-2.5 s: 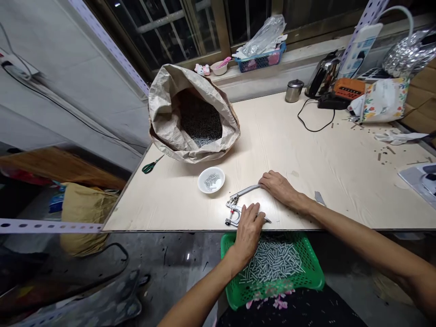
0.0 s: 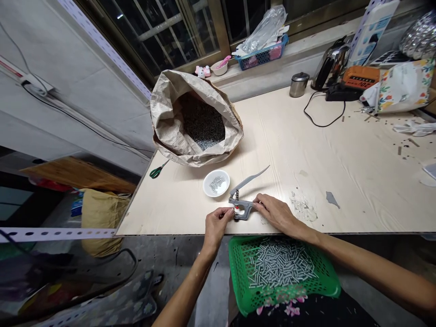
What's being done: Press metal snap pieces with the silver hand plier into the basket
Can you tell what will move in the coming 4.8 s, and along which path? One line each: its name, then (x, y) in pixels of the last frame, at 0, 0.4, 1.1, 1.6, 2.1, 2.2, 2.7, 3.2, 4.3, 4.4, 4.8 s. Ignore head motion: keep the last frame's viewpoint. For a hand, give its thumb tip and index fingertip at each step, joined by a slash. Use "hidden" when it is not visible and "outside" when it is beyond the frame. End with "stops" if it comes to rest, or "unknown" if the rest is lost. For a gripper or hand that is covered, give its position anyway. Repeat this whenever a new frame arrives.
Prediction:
silver hand plier: (247, 205) (247, 206) (249, 216) (250, 216) (251, 216) (251, 217) (252, 216) (259, 212) (250, 216) (250, 217) (248, 212)
small metal snap piece: (234, 210) (236, 211) (239, 224) (240, 223) (240, 224) (240, 224) hidden hidden hidden hidden hidden
left hand: (234, 209)/(235, 211) (236, 211)/(237, 212) (241, 222)/(235, 231) (241, 222)/(235, 232) (241, 220)/(235, 230) (240, 221)/(235, 230) (258, 221)/(260, 196) (260, 214)/(260, 206) (239, 220)/(235, 226) (240, 221)/(236, 227) (238, 215)/(235, 222)
right hand: (255, 204)/(257, 206) (255, 204)/(257, 207) (257, 216)/(256, 209) (268, 221)/(253, 193) (268, 219)/(258, 199) (268, 218)/(259, 200) (267, 218)/(261, 202) (267, 213)/(268, 210) (262, 218)/(263, 206) (263, 217)/(262, 213) (263, 211)/(263, 215)

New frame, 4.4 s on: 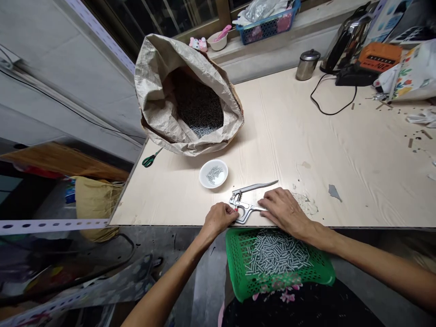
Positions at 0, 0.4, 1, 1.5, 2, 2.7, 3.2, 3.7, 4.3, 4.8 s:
silver hand plier: (248, 208) (246, 204) (248, 203) (246, 191) (246, 191) (247, 190) (243, 197) (243, 197) (246, 192) (246, 194)
small metal snap piece: hidden hidden hidden hidden hidden (214, 173) (210, 173) (206, 176) (231, 196) (234, 197)
left hand: (238, 213)/(234, 219) (236, 207)/(233, 214) (236, 209)/(236, 216) (243, 225)/(244, 229) (216, 174)/(216, 176) (215, 174)/(213, 166) (212, 176)/(213, 167) (210, 177)/(208, 174) (234, 195)/(232, 198) (237, 196)/(234, 199)
right hand: (262, 210)/(261, 205) (263, 203)/(262, 207) (262, 177)/(258, 175) (268, 165)/(264, 168) (268, 166)/(263, 169) (248, 166)/(244, 164) (212, 172)/(216, 176) (214, 175)/(213, 176) (257, 192)/(259, 196) (260, 193)/(259, 198)

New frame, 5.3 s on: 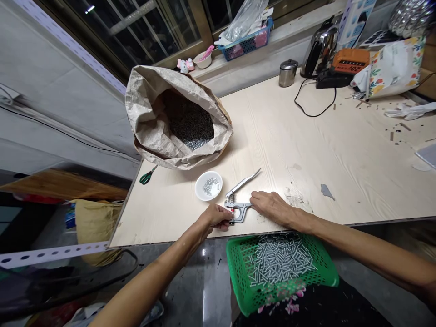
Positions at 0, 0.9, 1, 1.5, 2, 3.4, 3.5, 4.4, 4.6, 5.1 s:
silver hand plier: (243, 207) (245, 215) (245, 215) (255, 211) (255, 210) (240, 215) (240, 216) (240, 209) (239, 210) (240, 214)
small metal snap piece: (232, 215) (233, 225) (233, 225) hidden hidden hidden hidden hidden hidden hidden
left hand: (238, 216)/(232, 217) (240, 226)/(233, 228) (239, 226)/(232, 230) (260, 213)/(258, 193) (258, 209)/(258, 198) (215, 191)/(215, 197) (215, 187)/(215, 192) (227, 214)/(226, 214) (229, 215)/(228, 216) (232, 221)/(230, 225)
right hand: (255, 204)/(255, 207) (259, 216)/(248, 191) (259, 215)/(250, 194) (266, 214)/(257, 196) (262, 207)/(258, 192) (260, 181)/(259, 187) (260, 181)/(258, 186) (247, 205)/(252, 211) (248, 207)/(250, 211) (249, 209)/(252, 212)

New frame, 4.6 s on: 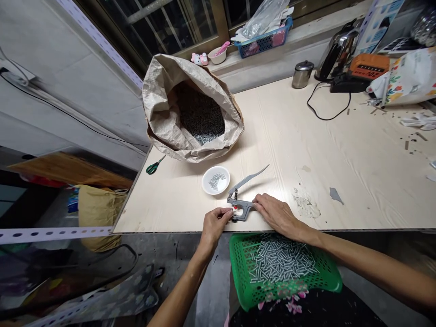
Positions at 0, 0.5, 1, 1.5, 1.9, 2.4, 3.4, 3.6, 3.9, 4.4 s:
silver hand plier: (246, 205) (247, 210) (248, 213) (249, 212) (248, 212) (259, 211) (241, 213) (245, 214) (244, 208) (244, 204)
small metal snap piece: (233, 211) (235, 217) (237, 221) (238, 220) (237, 221) hidden hidden hidden hidden hidden
left hand: (235, 210)/(234, 211) (237, 216)/(235, 220) (242, 221)/(232, 228) (243, 220)/(232, 228) (243, 221)/(231, 228) (264, 213)/(263, 192) (263, 221)/(266, 214) (239, 215)/(234, 219) (231, 217)/(226, 221) (222, 199)/(221, 201)
right hand: (255, 203)/(256, 208) (255, 206)/(257, 209) (255, 210)/(257, 212) (261, 218)/(253, 190) (264, 216)/(254, 189) (266, 215)/(261, 198) (261, 183)/(262, 185) (262, 211)/(261, 207) (256, 206)/(257, 206) (256, 201)/(259, 202)

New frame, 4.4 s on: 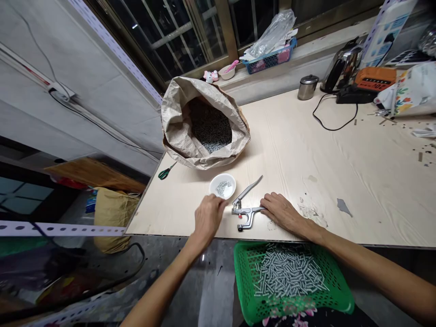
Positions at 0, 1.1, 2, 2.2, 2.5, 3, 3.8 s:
silver hand plier: (249, 212) (250, 211) (254, 213) (254, 217) (254, 220) (257, 219) (261, 217)
small metal snap piece: hidden (233, 208) (242, 220) (242, 226) (242, 228) (244, 228) hidden
left hand: (228, 206)/(228, 207) (234, 209)/(233, 209) (247, 221)/(242, 223) (247, 227)/(241, 230) (247, 229)/(242, 232) (249, 229)/(243, 231) (263, 220)/(259, 207)
right hand: (262, 209)/(264, 210) (260, 206)/(263, 208) (266, 209)/(268, 216) (265, 211)/(267, 218) (265, 214)/(267, 218) (266, 226)/(262, 199) (270, 220)/(267, 205)

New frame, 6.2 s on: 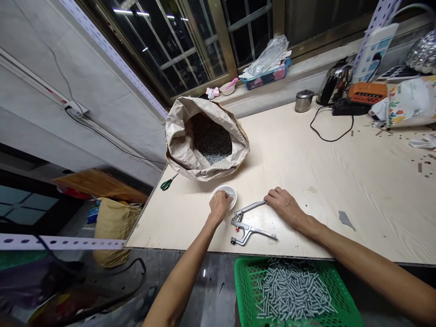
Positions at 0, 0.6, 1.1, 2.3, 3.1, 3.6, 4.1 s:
silver hand plier: (248, 230) (248, 228) (249, 228) (256, 225) (257, 233) (258, 232) (267, 230)
small metal snap piece: hidden hidden (236, 225) (243, 230) (246, 240) (246, 239) hidden
left hand: (230, 198)/(230, 202) (226, 201)/(228, 203) (236, 224)/(236, 228) (245, 229)/(244, 232) (249, 239)/(243, 247) (247, 234)/(244, 234) (273, 235)/(273, 212)
right hand: (270, 199)/(267, 203) (269, 199)/(267, 202) (258, 229)/(262, 228) (266, 223)/(266, 226) (271, 240)/(262, 207) (271, 235)/(262, 214) (281, 236)/(273, 215)

